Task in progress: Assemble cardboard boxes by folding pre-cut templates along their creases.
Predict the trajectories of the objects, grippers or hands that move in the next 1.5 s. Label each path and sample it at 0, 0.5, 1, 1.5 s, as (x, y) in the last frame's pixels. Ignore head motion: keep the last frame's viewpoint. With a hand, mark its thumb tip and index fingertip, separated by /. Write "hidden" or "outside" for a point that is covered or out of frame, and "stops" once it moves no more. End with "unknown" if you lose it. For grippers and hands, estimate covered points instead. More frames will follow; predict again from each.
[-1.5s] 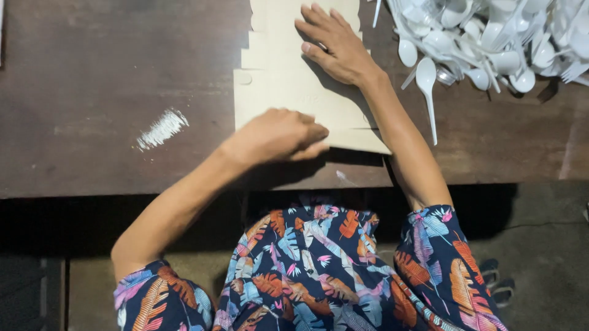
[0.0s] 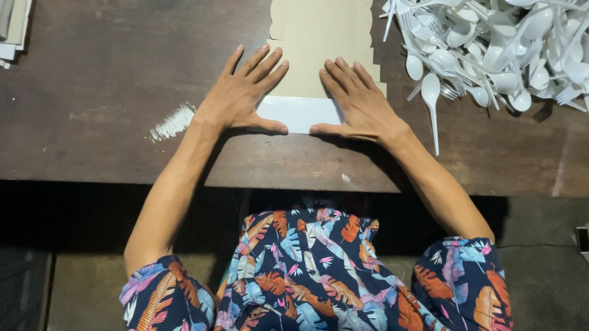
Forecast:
left hand: (288, 132)/(288, 62) (286, 132)/(288, 62) (343, 133)/(335, 74) (272, 134)/(278, 87)
right hand: (312, 130)/(320, 68) (334, 135)/(338, 75) (348, 137)/(354, 79) (353, 138)/(357, 101)

